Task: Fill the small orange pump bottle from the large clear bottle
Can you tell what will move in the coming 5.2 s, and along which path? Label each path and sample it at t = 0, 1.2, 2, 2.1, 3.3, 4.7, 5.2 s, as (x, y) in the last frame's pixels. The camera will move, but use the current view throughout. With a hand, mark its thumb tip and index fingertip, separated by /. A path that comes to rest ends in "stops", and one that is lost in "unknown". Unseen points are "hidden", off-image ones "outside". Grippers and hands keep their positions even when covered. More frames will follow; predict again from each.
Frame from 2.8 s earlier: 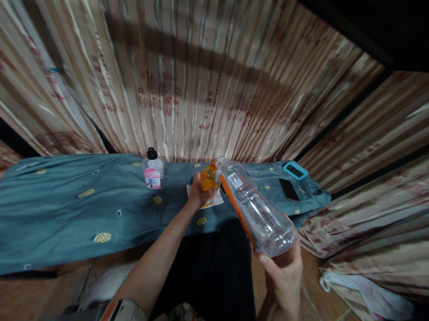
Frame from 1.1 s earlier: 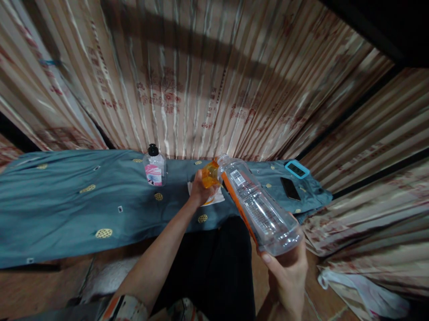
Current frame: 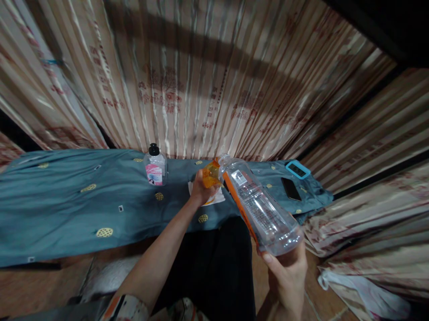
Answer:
right hand: (258, 245)/(285, 217) (257, 247)/(283, 218) (260, 247)/(279, 228) stops

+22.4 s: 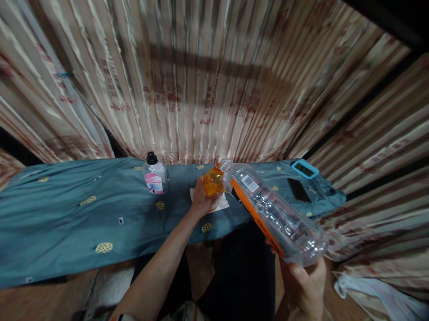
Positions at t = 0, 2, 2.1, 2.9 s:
right hand: (284, 256)/(296, 229) (291, 255)/(293, 229) (293, 256)/(293, 227) (291, 255)/(288, 233)

